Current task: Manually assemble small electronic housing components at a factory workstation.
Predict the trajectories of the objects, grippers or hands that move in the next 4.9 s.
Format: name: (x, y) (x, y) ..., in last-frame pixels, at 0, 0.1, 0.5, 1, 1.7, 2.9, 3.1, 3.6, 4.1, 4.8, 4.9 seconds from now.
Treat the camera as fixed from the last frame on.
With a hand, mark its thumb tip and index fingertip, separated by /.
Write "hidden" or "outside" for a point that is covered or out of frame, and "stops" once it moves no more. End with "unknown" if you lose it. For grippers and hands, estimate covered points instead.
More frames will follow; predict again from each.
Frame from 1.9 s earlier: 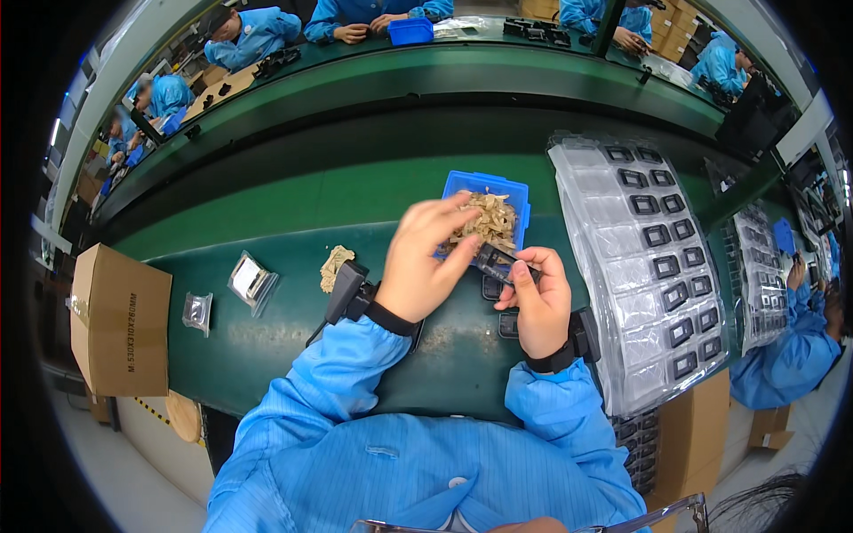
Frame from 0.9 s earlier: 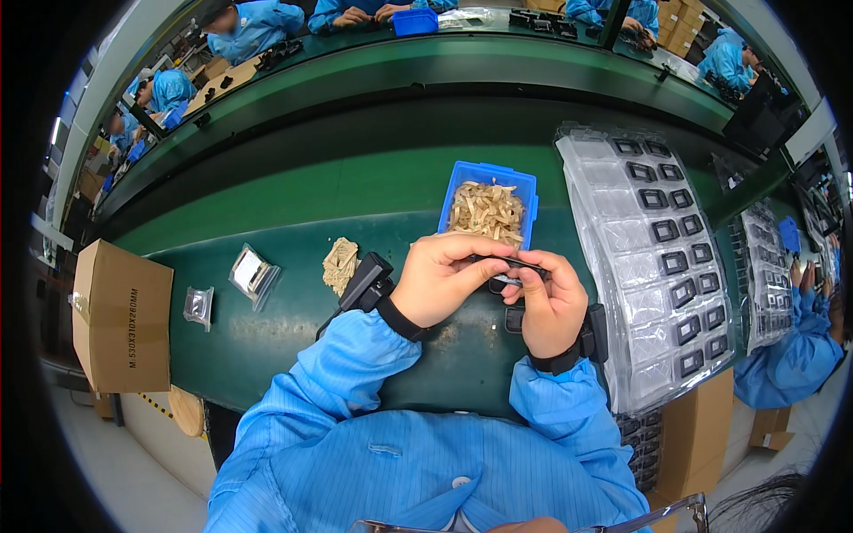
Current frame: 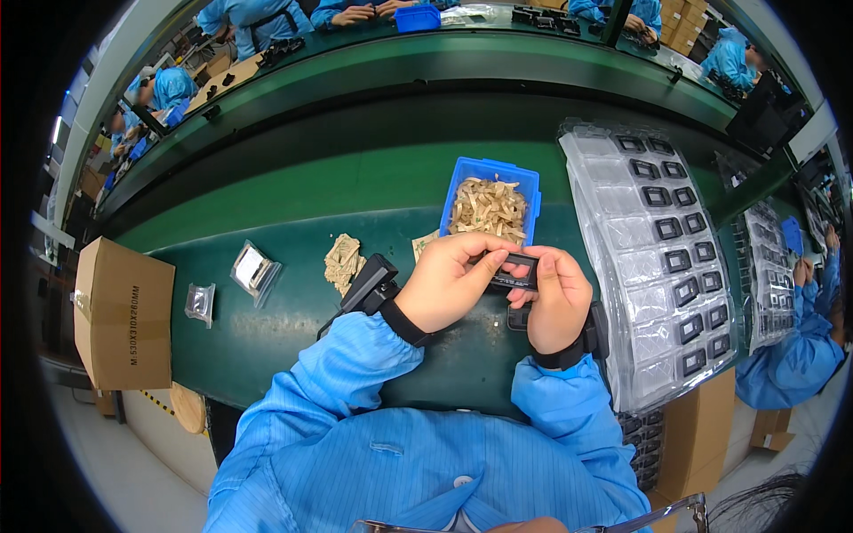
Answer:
black plastic housing shell: (513, 270) (512, 269) (510, 267) (506, 265) (520, 243) (522, 246) (512, 254) (514, 261) (517, 258) (512, 262) (510, 262)
left hand: (504, 255)/(516, 250) (502, 254)/(512, 247) (516, 274)/(487, 271) (509, 249)/(509, 234) (510, 257)/(506, 242) (458, 219)/(461, 208) (483, 229)/(494, 208) (502, 259)/(509, 242) (494, 257)/(506, 240) stops
right hand: (545, 253)/(526, 248) (548, 250)/(523, 246) (513, 269)/(496, 258) (521, 254)/(512, 247) (518, 265)/(523, 226) (543, 244)/(541, 236) (532, 246)/(528, 240) (521, 258)/(521, 246) (520, 262)/(518, 248) stops

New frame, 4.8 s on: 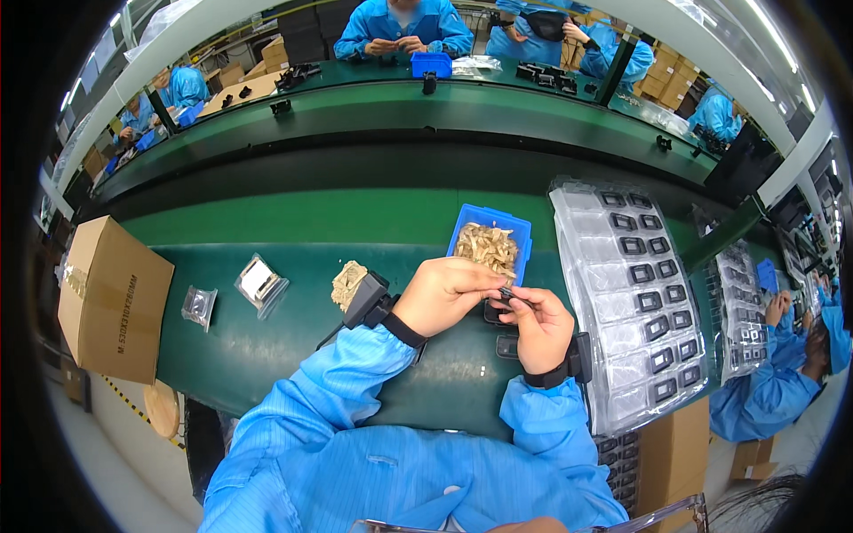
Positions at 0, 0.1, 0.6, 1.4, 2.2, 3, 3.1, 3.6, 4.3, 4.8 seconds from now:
black plastic housing shell: (503, 298) (500, 299) (508, 310) (398, 322) (388, 331) hidden hidden hidden hidden hidden
tan paper-backed adhesive frame: hidden hidden hidden hidden (361, 269) (512, 293) (511, 294) (504, 297) stops
left hand: (487, 291)/(502, 281) (485, 290)/(501, 281) (495, 299)/(501, 291) (409, 309)/(388, 316) (357, 274)/(352, 272) (508, 294)/(520, 281) (505, 295)/(516, 280) (499, 297)/(502, 285) stops
right hand: (512, 301)/(511, 289) (512, 302)/(510, 289) (538, 289)/(518, 289) (525, 289)/(503, 287) (504, 292)/(493, 292) (519, 285)/(522, 271) (518, 285)/(521, 272) (509, 292)/(513, 284) stops

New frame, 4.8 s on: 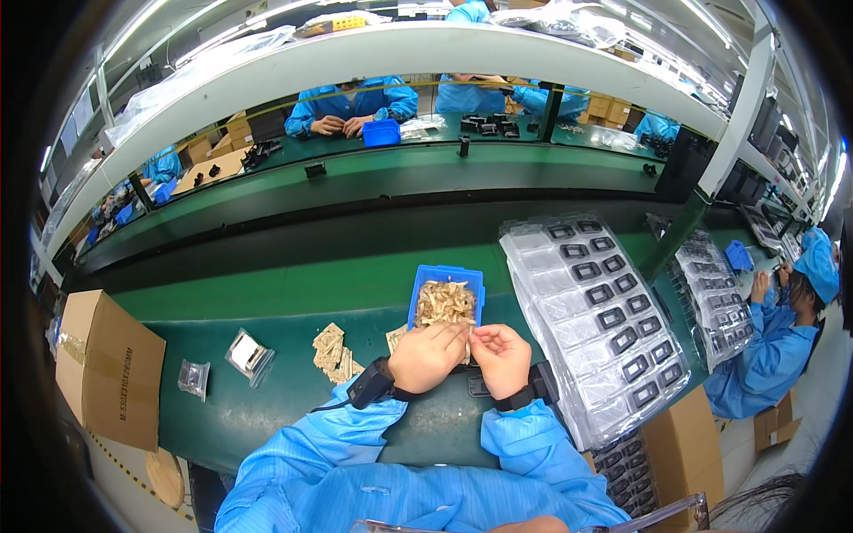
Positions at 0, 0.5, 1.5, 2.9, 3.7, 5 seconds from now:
black plastic housing shell: hidden hidden hidden (463, 354) (482, 386) (467, 439)
tan paper-backed adhesive frame: (468, 346) (469, 347) (469, 329) (467, 341) hidden (470, 439)
left hand: (464, 347)/(467, 333) (463, 348)/(465, 334) (435, 318)/(436, 310) (455, 333)/(453, 328) (473, 385)/(482, 377) (453, 457)/(455, 429)
right hand: (470, 338)/(474, 332) (470, 338)/(474, 333) (484, 331)/(490, 321) (472, 343)/(474, 338) (490, 401)/(488, 388) (484, 448)/(489, 433)

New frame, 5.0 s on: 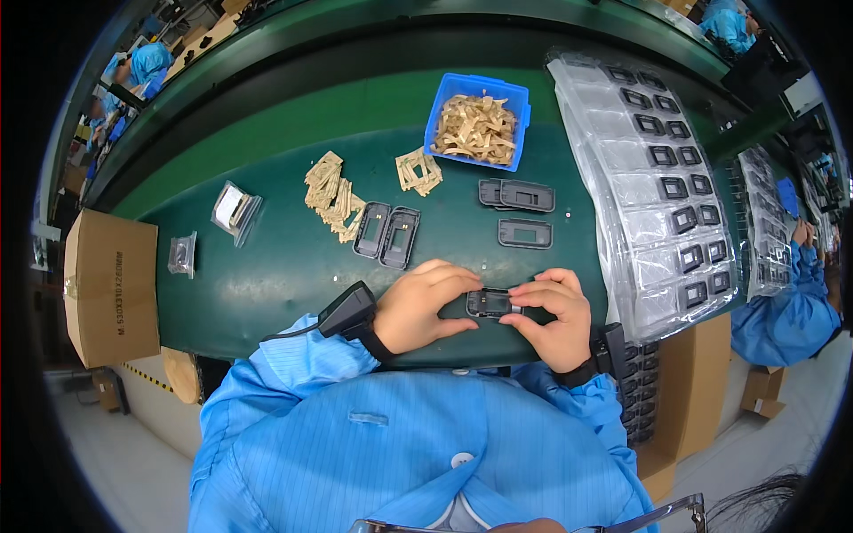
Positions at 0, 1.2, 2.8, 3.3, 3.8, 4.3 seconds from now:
black plastic housing shell: (489, 304) (498, 293) (503, 145) (496, 142) (535, 141) (512, 160)
tan paper-backed adhesive frame: (493, 304) (503, 288) (509, 138) (499, 139) hidden hidden
left hand: (470, 326)/(476, 289) (488, 315)/(496, 296) (499, 130)/(505, 113) (485, 128)/(481, 120) (476, 121)/(472, 115) (507, 143)/(514, 119)
right hand: (509, 318)/(517, 299) (530, 300)/(538, 285) (523, 142)/(526, 137) (502, 174)/(512, 155) (522, 160)/(537, 144) (534, 154)/(529, 150)

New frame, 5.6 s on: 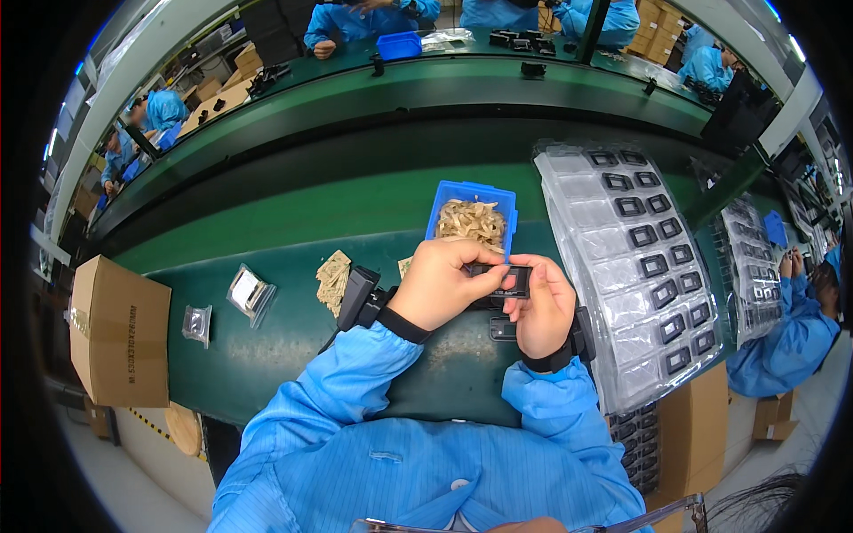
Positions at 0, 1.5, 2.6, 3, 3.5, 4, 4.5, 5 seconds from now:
black plastic housing shell: (505, 282) (503, 266) (517, 252) (497, 269) (510, 271) (509, 277) (513, 280) (474, 289)
left hand: (499, 270)/(500, 262) (496, 273)/(498, 259) (450, 231)/(449, 227) (487, 250)/(495, 228) (488, 267)/(504, 245) (493, 265)/(507, 256) (499, 268)/(495, 263) (472, 272)/(447, 275)
right hand: (543, 262)/(517, 257) (503, 281)/(504, 246) (527, 264)/(530, 240) (514, 262)/(505, 254) (519, 266)/(515, 250) (526, 266)/(519, 257) (548, 259)/(522, 256) (530, 256)/(506, 250)

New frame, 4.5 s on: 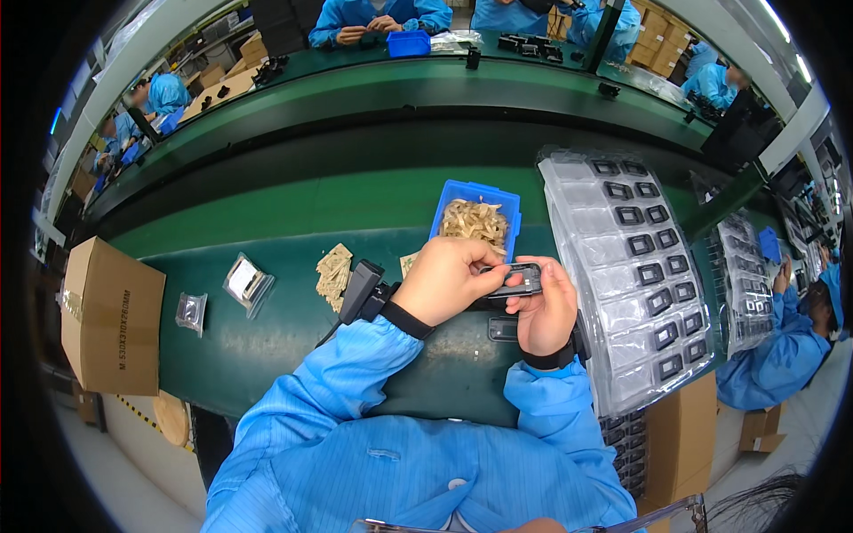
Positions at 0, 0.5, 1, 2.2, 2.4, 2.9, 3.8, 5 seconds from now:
black plastic housing shell: (514, 281) (476, 289) (382, 324) hidden hidden hidden hidden hidden
tan paper-backed adhesive frame: hidden hidden hidden hidden hidden (512, 261) (518, 263) (505, 303)
left hand: (502, 269)/(498, 264) (476, 272)/(451, 274) (401, 277)/(388, 274) (494, 287)/(500, 266) (499, 282)/(500, 265) (484, 267)/(493, 253) (490, 290)/(491, 278) (492, 304)/(509, 295)
right hand: (550, 262)/(524, 258) (533, 259)/(509, 252) (518, 264)/(500, 268) (502, 271)/(494, 272) (506, 271)/(500, 273) (526, 259)/(518, 256) (534, 257)/(524, 258) (508, 316)/(518, 295)

